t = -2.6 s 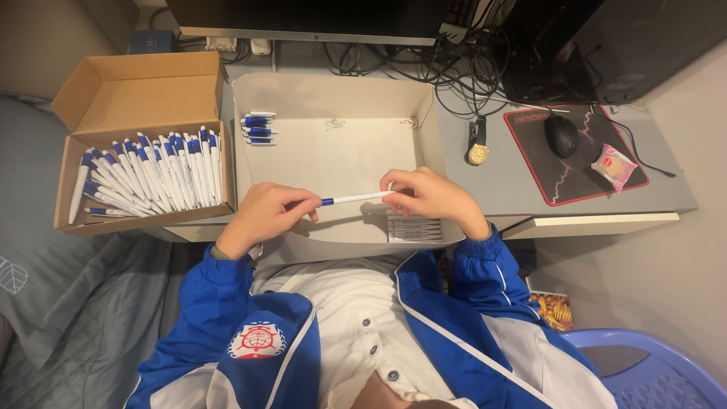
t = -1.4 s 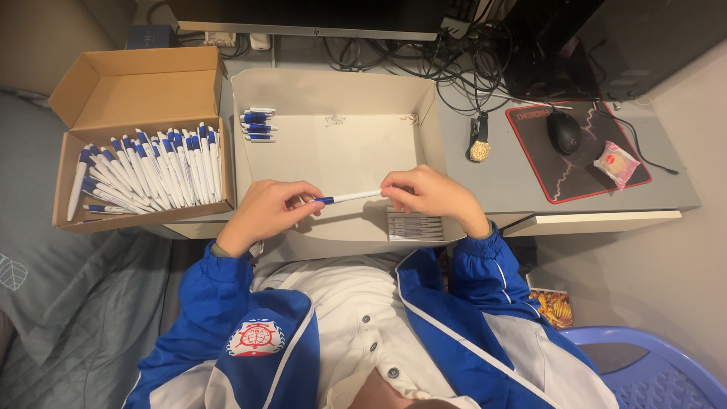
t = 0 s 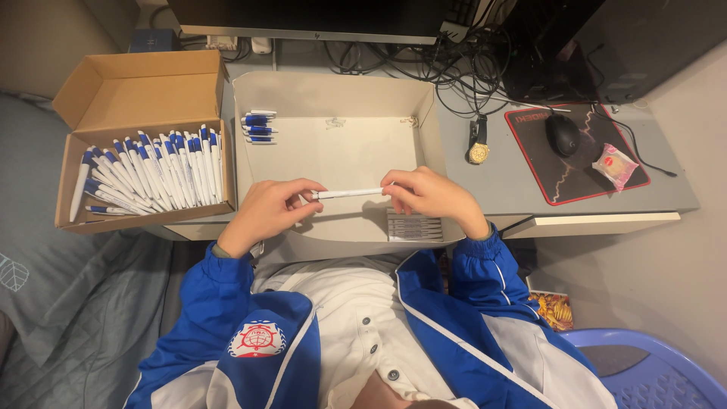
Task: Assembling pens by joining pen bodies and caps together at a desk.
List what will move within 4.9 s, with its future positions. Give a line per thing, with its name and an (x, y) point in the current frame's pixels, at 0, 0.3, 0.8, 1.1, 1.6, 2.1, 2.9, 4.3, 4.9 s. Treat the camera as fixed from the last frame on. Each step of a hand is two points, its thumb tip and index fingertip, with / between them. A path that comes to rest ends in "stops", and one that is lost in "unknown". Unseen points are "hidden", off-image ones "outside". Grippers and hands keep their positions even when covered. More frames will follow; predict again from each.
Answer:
blue pen cap with white clip: (319, 195) (324, 195) (324, 196) (324, 196) (324, 197) (327, 210) (327, 194) stops
left hand: (318, 206)/(323, 192) (316, 203)/(324, 191) (316, 202)/(323, 195) (317, 202)/(323, 196) (316, 202)/(324, 196) (317, 209)/(324, 218) (316, 205)/(323, 189) (314, 193)/(316, 209) (318, 193)/(319, 203)

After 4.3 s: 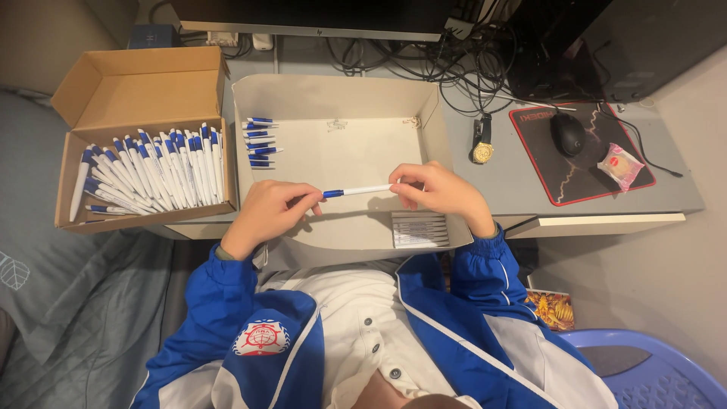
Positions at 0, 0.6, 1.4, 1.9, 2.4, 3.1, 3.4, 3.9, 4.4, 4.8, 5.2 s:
left hand: (317, 193)/(319, 209) (321, 192)/(322, 203) (320, 196)/(327, 199) (322, 192)/(324, 207) (325, 202)/(326, 195) (324, 201)/(329, 195) (323, 199)/(327, 203) (325, 194)/(322, 209) (326, 193)/(323, 210) (328, 204)/(328, 193) (322, 200)/(327, 192)

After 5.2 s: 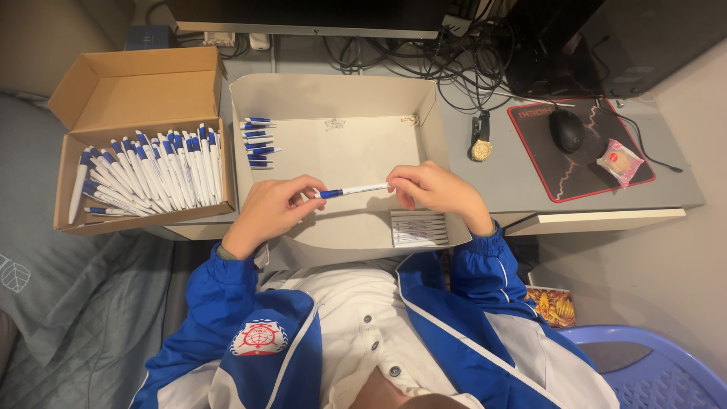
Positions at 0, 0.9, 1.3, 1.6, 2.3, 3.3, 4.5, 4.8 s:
left hand: (320, 200)/(325, 191) (321, 195)/(328, 196) (319, 194)/(326, 199) (321, 192)/(323, 206) (320, 199)/(328, 189) (323, 189)/(319, 211) (321, 197)/(324, 189) (321, 198)/(325, 189)

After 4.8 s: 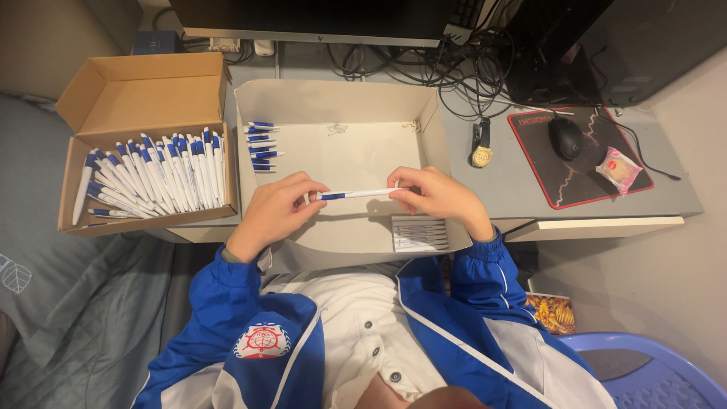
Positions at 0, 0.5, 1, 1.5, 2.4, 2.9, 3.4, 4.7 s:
white pen barrel: (374, 192) (375, 190) (375, 186) (375, 182) (383, 164) (378, 171) (378, 173) (377, 180)
blue pen cap with white clip: (331, 197) (328, 191) (318, 186) (300, 175) (336, 124) (348, 99) (392, 90) hidden
left hand: (323, 202)/(327, 193) (319, 199)/(324, 189) (305, 194)/(312, 184) (287, 182)/(296, 172) (323, 123)/(329, 119) (333, 97)/(340, 101) (380, 87)/(380, 89) (396, 94)/(403, 111)
right hand: (395, 194)/(389, 192) (396, 193)/(389, 192) (395, 191)/(391, 190) (394, 188)/(391, 189) (398, 181)/(399, 181) (395, 183)/(397, 184) stops

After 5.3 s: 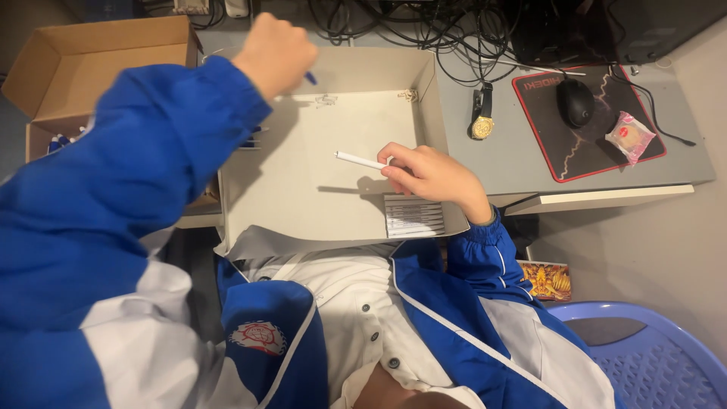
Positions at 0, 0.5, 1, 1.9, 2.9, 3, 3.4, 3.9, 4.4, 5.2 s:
white pen barrel: (363, 161) (362, 161) (363, 163) (362, 162) (362, 162) (360, 162) (361, 163) (365, 170) (370, 193) (368, 217)
blue pen cap with white clip: (309, 77) (271, 107) (293, 150) hidden hidden hidden hidden hidden hidden hidden
left hand: (289, 63)/(293, 71) (264, 101)/(241, 103) (278, 154)/(276, 144) (264, 117)/(264, 121) (226, 88)/(233, 110) (225, 89)/(233, 112) (239, 99)/(237, 106) (328, 186)/(336, 164) (337, 208)/(350, 201) (334, 232)/(355, 220)
right hand: (386, 170)/(386, 170) (385, 171)/(384, 172) (386, 169)/(382, 172) (385, 170)/(383, 172) (385, 172)/(384, 172) (385, 172)/(383, 172) (385, 170)/(380, 172) (387, 172)/(380, 174) (388, 187)/(390, 187) (361, 230)/(360, 212)

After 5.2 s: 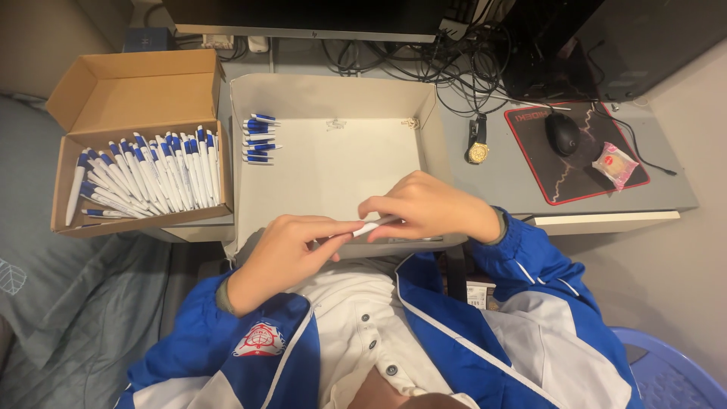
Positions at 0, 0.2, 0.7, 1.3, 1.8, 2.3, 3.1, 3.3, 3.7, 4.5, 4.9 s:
white pen barrel: (374, 225) (369, 222) (377, 214) (381, 211) (379, 210) (383, 140) (353, 114) (354, 113) (364, 127) (389, 194) (387, 199)
thin white ink refill: hidden (346, 224) (342, 219) (332, 215) (325, 216) (297, 212) (284, 234) hidden hidden hidden hidden
left hand: (342, 238)/(362, 228) (340, 238)/(355, 224) (319, 228)/(331, 225) (298, 223)/(308, 218) (298, 220)/(301, 220) (275, 205)/(275, 206) (265, 225)/(262, 223) (262, 228)/(260, 227) (269, 189)/(268, 187) (275, 150)/(276, 153) (276, 152)/(276, 154)
right hand: (367, 237)/(366, 220) (359, 235)/(357, 220) (359, 216)/(363, 220) (361, 209)/(363, 214) (360, 210)/(357, 213) (373, 146)/(365, 143) (353, 117)/(346, 109) (353, 116)/(345, 105) (361, 134)/(358, 130) (392, 194)/(387, 191) (390, 200)/(385, 196)

